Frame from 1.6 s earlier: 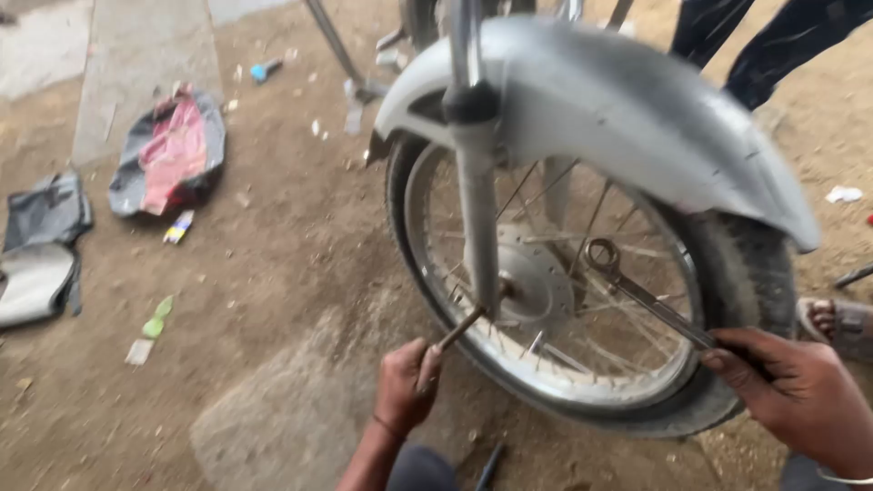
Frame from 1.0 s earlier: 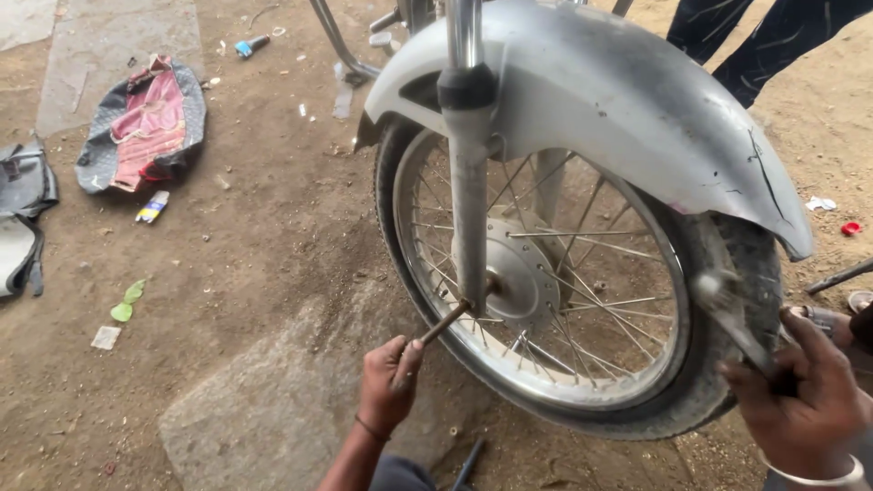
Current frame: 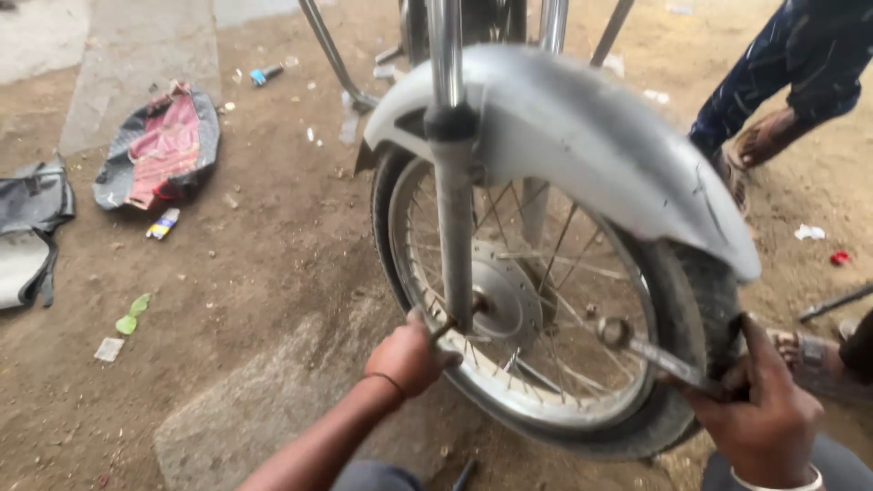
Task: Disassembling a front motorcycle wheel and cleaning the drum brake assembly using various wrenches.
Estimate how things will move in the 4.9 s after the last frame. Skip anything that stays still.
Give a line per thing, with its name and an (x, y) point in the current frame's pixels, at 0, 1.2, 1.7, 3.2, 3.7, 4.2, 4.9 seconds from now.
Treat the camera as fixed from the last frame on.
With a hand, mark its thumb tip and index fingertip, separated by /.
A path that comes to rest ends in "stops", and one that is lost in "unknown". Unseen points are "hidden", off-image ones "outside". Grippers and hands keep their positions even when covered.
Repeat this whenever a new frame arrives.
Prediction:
silver double-ended ring spanner: (664, 361) (485, 343) (510, 365) (386, 408) (431, 361) (441, 378) (411, 382)
long steel axle bolt: (442, 330) (419, 357) (427, 354) (397, 359) (391, 363) (383, 368) (381, 364)
left hand: (453, 355)/(415, 314) (358, 368)/(411, 366) (350, 370)/(415, 375) (348, 393)/(368, 383) (337, 395)/(355, 395) (342, 380)/(343, 399) (293, 405)/(322, 414)
right hand: (676, 377)/(752, 320) (497, 375)/(502, 347) (507, 371)/(504, 357) (416, 460)/(399, 418) (438, 404)/(435, 375) (459, 429)/(457, 386) (422, 446)/(421, 400)

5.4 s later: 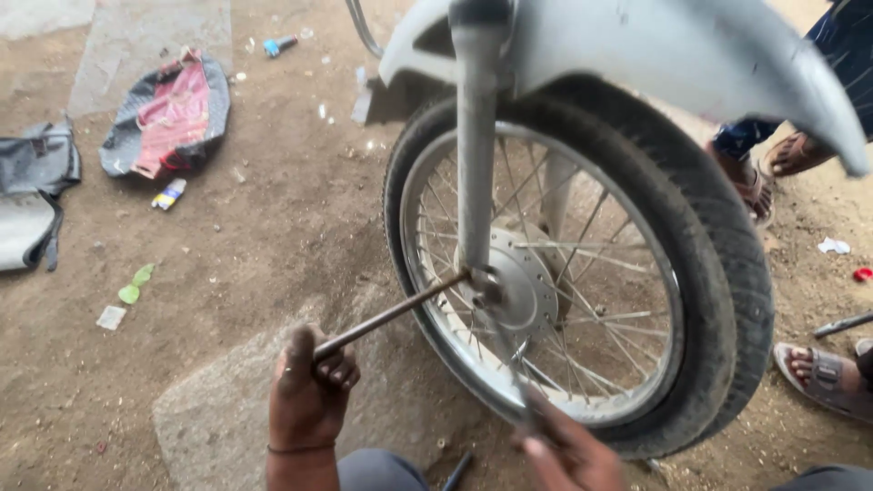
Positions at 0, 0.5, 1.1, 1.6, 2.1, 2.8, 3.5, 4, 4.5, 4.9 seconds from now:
silver double-ended ring spanner: hidden hidden (732, 434) (704, 469) outside hidden hidden (507, 446) (564, 413) (564, 413)
long steel axle bolt: (385, 319) (394, 313) (388, 330) (358, 261) (358, 261) (358, 261) (358, 261) hidden hidden hidden
spoked motorcycle front wheel: (546, 280) (546, 280) (558, 293) (545, 299) (554, 337) (459, 359) (451, 329) (436, 254) (439, 258) (460, 235)
silver front fender and fork assembly: (641, 41) (641, 41) (641, 41) (641, 41) (580, 58) (449, 63) stops
left hand: (298, 332)/(314, 359) (316, 337)/(332, 356) (451, 363)/(403, 345) outside (758, 227)/(772, 192) unknown

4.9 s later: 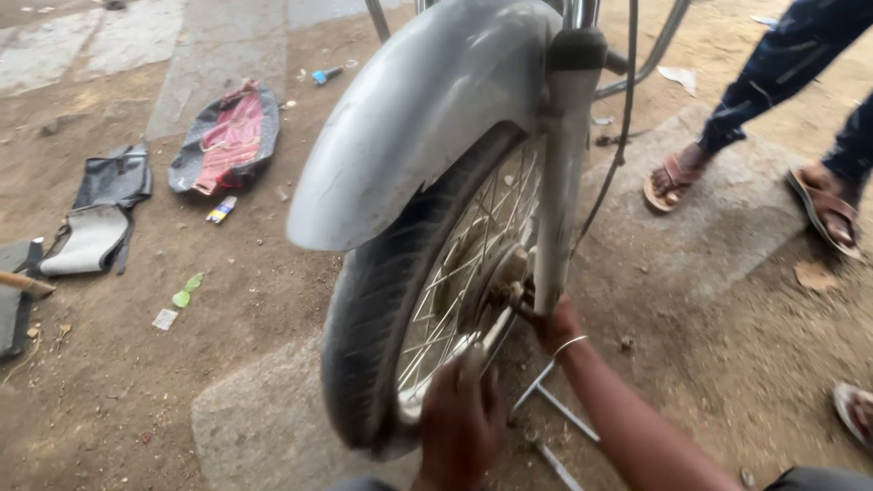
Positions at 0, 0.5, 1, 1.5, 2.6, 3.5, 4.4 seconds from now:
round drum brake backing plate: (505, 291) (513, 299) (528, 318) (533, 438) (546, 445) outside outside
pair of curved brake shoes: hidden hidden hidden (513, 420) (542, 422) (527, 480) (514, 481)
left hand: (490, 372)/(469, 355) (502, 349)/(498, 353) (520, 365)/(510, 372) outside/(502, 474) outside/(459, 470) outside/(504, 483) outside
right hand: (531, 287)/(525, 281) (558, 284)/(541, 281) (567, 293)/(551, 292) (563, 419)/(538, 417) (562, 411)/(547, 404) (555, 414)/(541, 429) outside

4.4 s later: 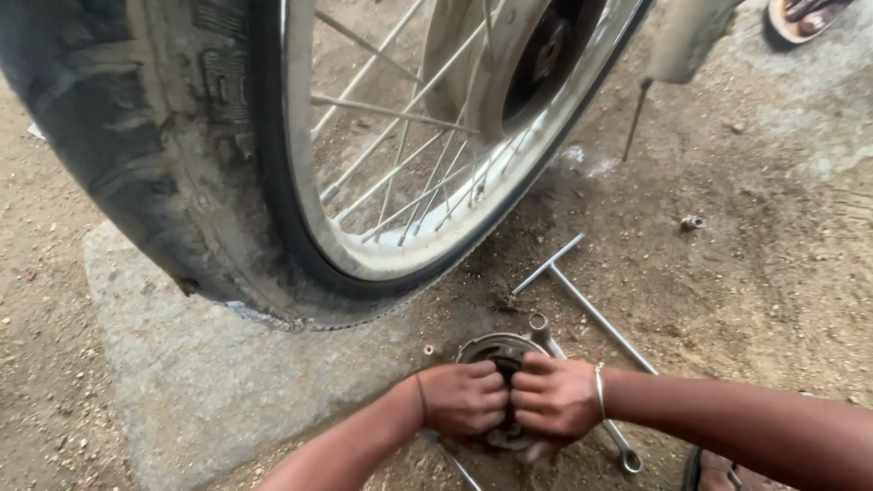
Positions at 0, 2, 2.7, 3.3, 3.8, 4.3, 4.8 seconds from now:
round drum brake backing plate: (502, 389) (581, 455) (491, 382) (508, 376) (507, 373) (506, 388) (502, 392)
pair of curved brake shoes: (502, 375) (587, 467) (502, 398) (492, 383) (494, 375) (393, 339) (363, 361)
left hand: (489, 425)/(483, 410) outside (474, 451)/(471, 438) (477, 385)/(471, 377) (502, 379)/(468, 352) (416, 363)/(386, 356) (356, 377)/(333, 328)
right hand: (529, 459)/(535, 413) outside/(617, 483) (605, 405)/(594, 390) (512, 416)/(509, 383) (516, 437)/(484, 399) (558, 427)/(539, 414) (574, 424)/(558, 396)

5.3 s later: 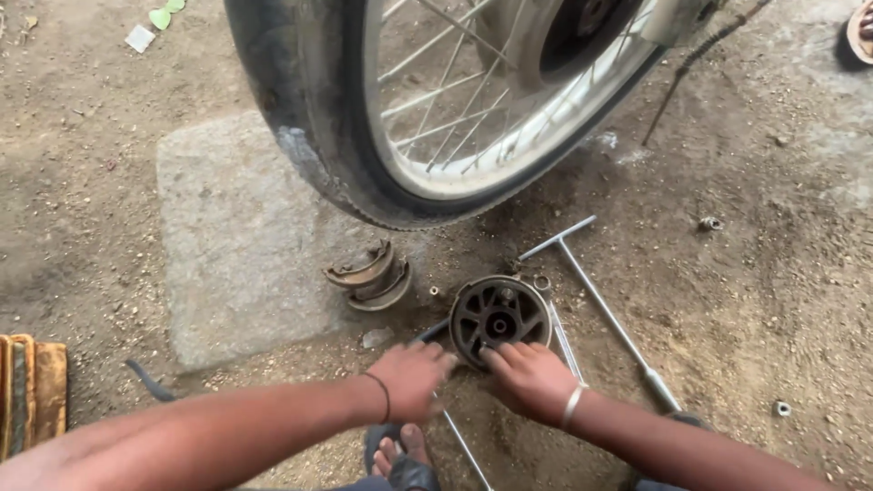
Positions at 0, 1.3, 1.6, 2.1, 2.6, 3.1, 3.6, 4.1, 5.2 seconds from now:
round drum brake backing plate: (501, 325) (499, 290) (503, 293) (502, 291) (523, 294) (523, 285) (525, 300) (534, 283) (508, 252)
T-wrench with dark handle: (457, 434) (457, 434) (457, 434) (457, 434) (457, 434) (457, 434) (457, 434) (457, 434) (444, 394)
left hand: (441, 406)/(448, 366) (487, 229)/(455, 270) (500, 232)/(469, 255) (473, 242)/(451, 267) (473, 253)/(454, 237) (527, 258)/(502, 251) (489, 223)/(511, 252) (503, 310)/(541, 260) (495, 290)/(489, 248)
right hand: (487, 388)/(487, 353) (524, 332)/(522, 316) (520, 330)/(531, 324) (526, 323)/(543, 329) (546, 327)/(545, 321) (549, 328)/(549, 324) (554, 334)/(556, 326) (558, 295)/(577, 266) (492, 445)/(457, 400)

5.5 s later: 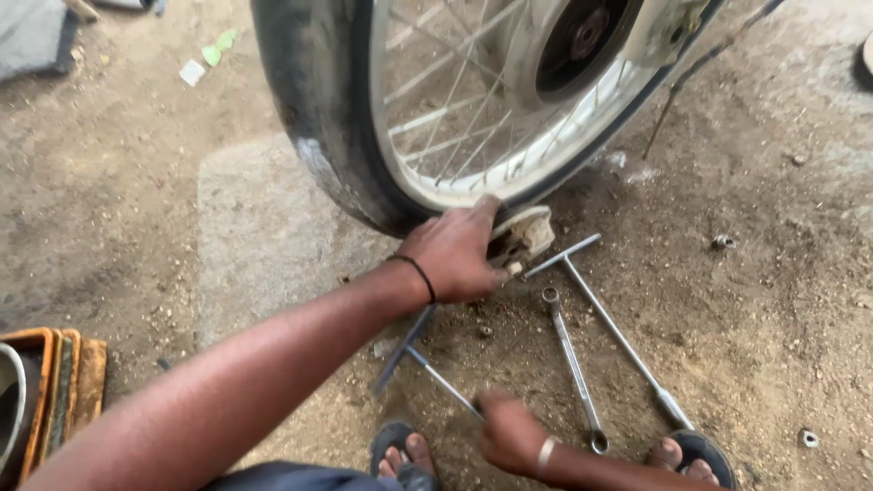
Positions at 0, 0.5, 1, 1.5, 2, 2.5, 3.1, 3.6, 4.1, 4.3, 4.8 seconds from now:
round drum brake backing plate: (518, 239) (501, 256) (518, 274) (518, 278) (522, 275) (535, 259) (532, 259) (538, 266) (532, 289) (540, 287) (539, 280)
T-wrench with dark handle: (450, 390) (868, 380) (829, 259) (660, 242) (693, 257) (670, 225) (681, 233) (694, 226) (687, 244) (717, 219) (728, 194)
left hand: (503, 275)/(490, 223) (491, 273)/(486, 238) (500, 285)/(512, 248) (503, 277)/(516, 258) (525, 275)/(512, 260) (524, 266)/(520, 243) (520, 264)/(522, 239) (523, 256)/(534, 236) (529, 264)/(526, 255) stops
right hand: (496, 431)/(488, 421) (840, 386)/(858, 399) outside (865, 177)/(810, 210) (811, 225)/(773, 233) (749, 193)/(820, 160) (761, 195)/(847, 204) (801, 167)/(855, 204) (803, 159)/(813, 191) (764, 197)/(798, 214) outside

